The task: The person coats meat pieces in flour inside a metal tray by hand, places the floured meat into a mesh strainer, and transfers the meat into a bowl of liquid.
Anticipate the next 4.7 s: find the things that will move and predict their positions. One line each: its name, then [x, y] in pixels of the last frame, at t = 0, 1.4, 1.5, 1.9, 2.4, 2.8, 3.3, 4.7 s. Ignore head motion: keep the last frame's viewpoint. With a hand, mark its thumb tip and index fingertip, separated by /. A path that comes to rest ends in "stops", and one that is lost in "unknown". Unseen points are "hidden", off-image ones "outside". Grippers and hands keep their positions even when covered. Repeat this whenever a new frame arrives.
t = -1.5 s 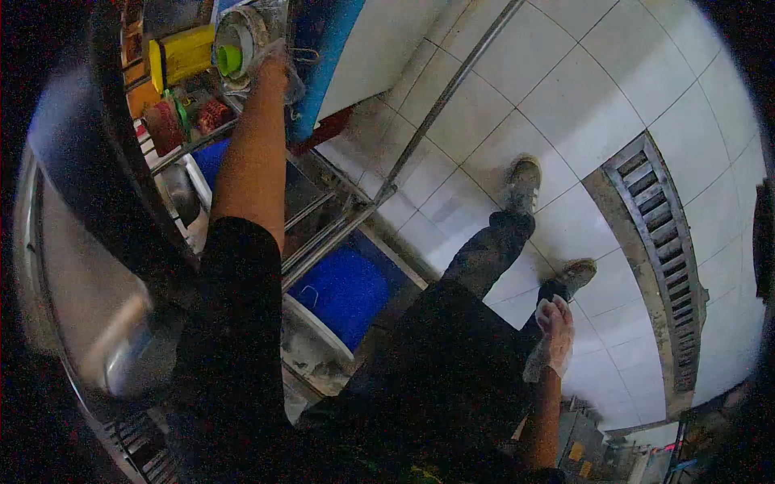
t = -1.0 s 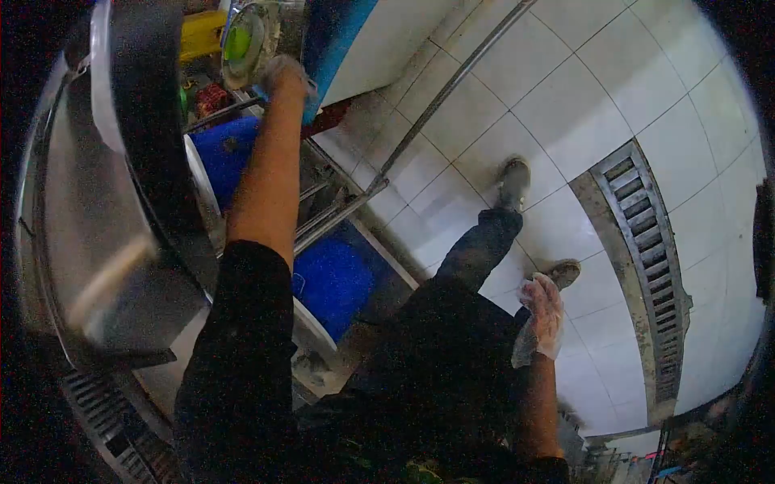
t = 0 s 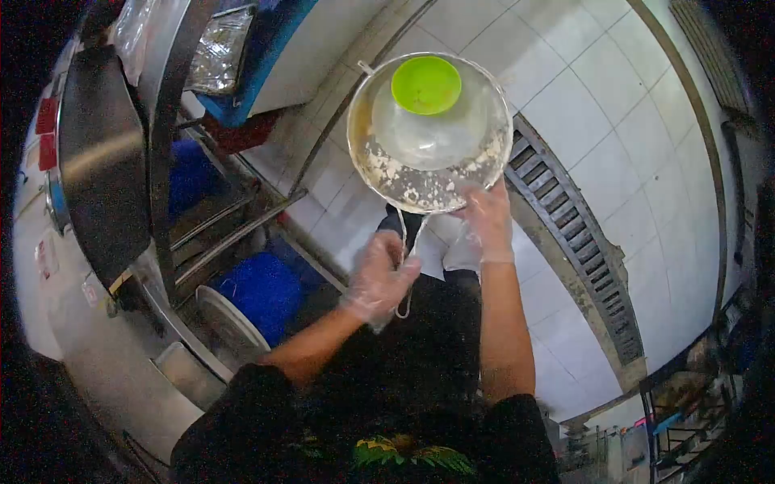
wire mesh strainer with flour bits: [429, 133] [430, 123] [434, 129] [465, 162] [467, 146] [253, 169] [88, 133] [142, 45]
small green bowl with clear plastic dish: [426, 90] [230, 64] [215, 68] [221, 61] hidden hidden hidden hidden
pile of raw meat pieces: hidden hidden hidden hidden [175, 91] [175, 91] [175, 91] [192, 68]
left hand: [411, 258]/[392, 246] [250, 69]/[240, 69] [238, 65]/[227, 68] [246, 63]/[218, 61] [397, 184]/[405, 177] [369, 335]/[387, 328] [131, 181]/[149, 165] [155, 83]/[159, 88]
right hand: [460, 190]/[477, 163] [461, 166]/[470, 153] [465, 175]/[464, 168] [481, 215]/[489, 207] [493, 206]/[494, 196] [373, 195]/[381, 156] [119, 135]/[127, 125] [178, 32]/[188, 27]

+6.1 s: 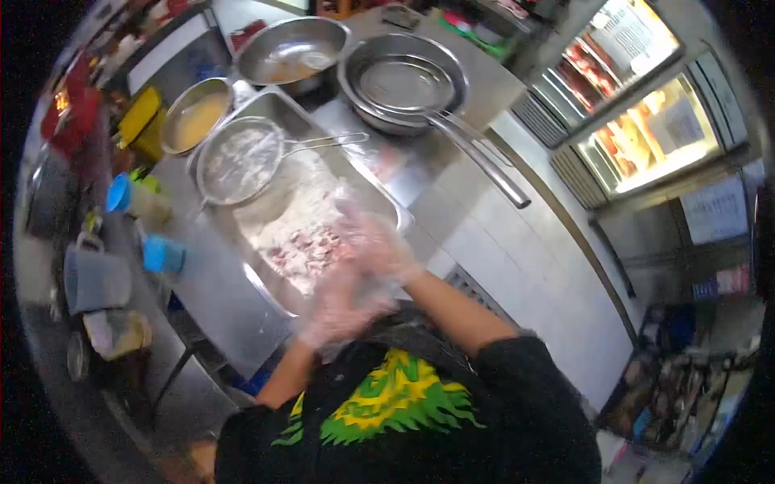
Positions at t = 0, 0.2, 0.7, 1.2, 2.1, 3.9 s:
left hand: [380, 289]/[367, 266] [487, 306]/[479, 308] [587, 378]/[570, 366] [591, 417]/[588, 417] [629, 406]/[626, 400] [662, 361]/[661, 360]
right hand: [369, 232]/[347, 219] [467, 263]/[463, 231] [590, 319]/[588, 293] [619, 403]/[624, 407] [532, 454]/[528, 456] [658, 423]/[658, 421]

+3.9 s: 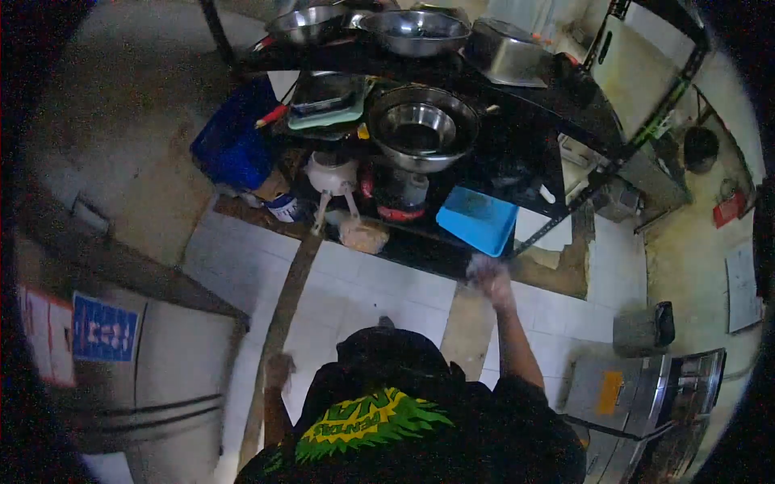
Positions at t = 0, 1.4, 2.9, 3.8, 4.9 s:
small steel bowl: [418, 128] [418, 128] [418, 128] [528, 409] [655, 352]
left hand: [294, 363]/[292, 369] [279, 263]/[276, 264] [277, 266]/[273, 267] [447, 322]/[438, 317] [646, 332]/[647, 333]
right hand: [488, 262]/[478, 260] [522, 135]/[524, 133] [516, 161]/[513, 149] [500, 456]/[506, 450] [532, 451]/[541, 452]

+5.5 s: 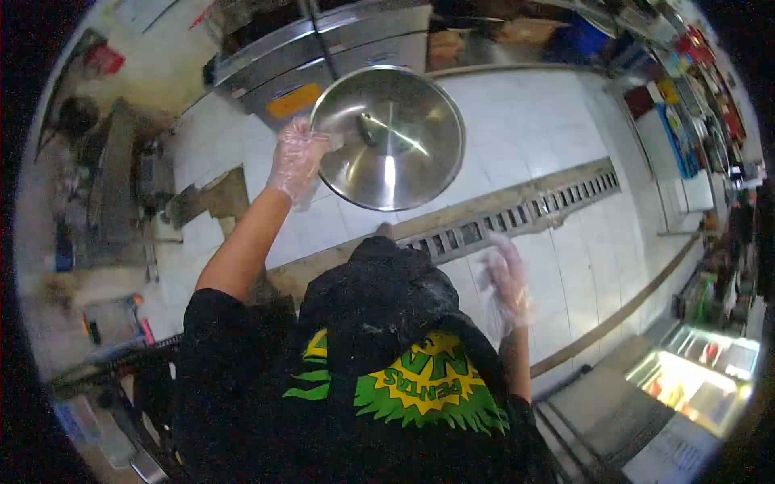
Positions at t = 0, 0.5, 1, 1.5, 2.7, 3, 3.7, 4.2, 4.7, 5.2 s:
small steel bowl: [387, 138] [499, 106] [589, 83] [627, 86] [689, 103] [690, 92] [710, 89] [704, 95] stops
left hand: [333, 139]/[329, 126] [491, 32]/[484, 20] [597, 89]/[602, 73] [642, 94]/[644, 90] [697, 107]/[696, 107] [695, 76]/[696, 76] [637, 52]/[635, 53] stops
right hand: [494, 257]/[497, 237] [527, 119]/[526, 121] [612, 92]/[610, 90] [640, 103]/[637, 104] [695, 112]/[694, 113] [697, 98]/[696, 100] [714, 95]/[714, 96] [707, 99]/[708, 101] [704, 102]/[703, 103] [704, 105]/[704, 106]

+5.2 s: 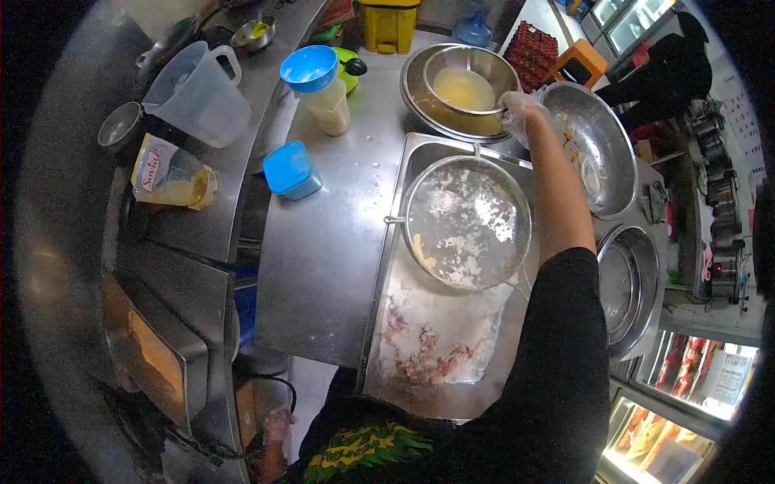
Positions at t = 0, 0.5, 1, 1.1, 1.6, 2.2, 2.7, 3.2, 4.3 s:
small steel bowl: [471, 81] [479, 69] [464, 78] [452, 75] [293, 260] [302, 281] [301, 294] stops
pile of raw meat pieces: [426, 353] [426, 353] [426, 353] [426, 353] [426, 353] [426, 353] [426, 353] [428, 370] [435, 359]
left hand: [285, 409]/[291, 410] [283, 409]/[287, 411] [291, 412]/[287, 411] [292, 412]/[287, 410] [301, 409]/[299, 408] [283, 407]/[282, 410] [328, 441]/[323, 437] [419, 324]/[410, 307] [425, 374]/[414, 344]
right hand: [499, 103]/[501, 106] [511, 98]/[510, 100] [494, 102]/[494, 105] [490, 102]/[489, 105] [350, 262]/[354, 259] [342, 266]/[339, 265] [361, 337]/[364, 323] [441, 334]/[444, 322] [441, 374]/[449, 346]

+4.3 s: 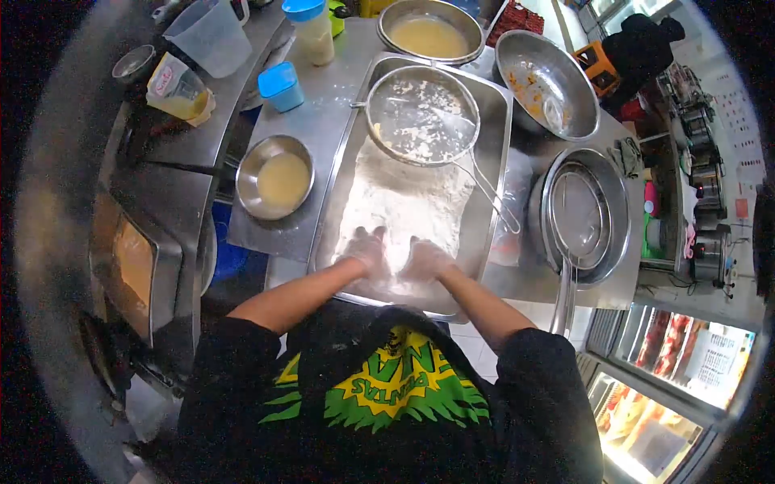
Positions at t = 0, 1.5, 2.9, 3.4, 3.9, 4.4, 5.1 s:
pile of raw meat pieces: [395, 257] [403, 256] [401, 253] [379, 249] [395, 257] [405, 237] [395, 264]
left hand: [383, 267]/[375, 239] [382, 249]/[381, 229] [398, 241]/[384, 236] [376, 233]/[367, 224] [390, 260]/[377, 244] [385, 223]/[377, 213] [394, 251]/[376, 221]
right hand: [401, 275]/[411, 251] [429, 194]/[439, 190] [405, 261]/[426, 247] [382, 246]/[385, 242] [409, 259]/[417, 253] [425, 231]/[424, 225] [388, 281]/[410, 246]

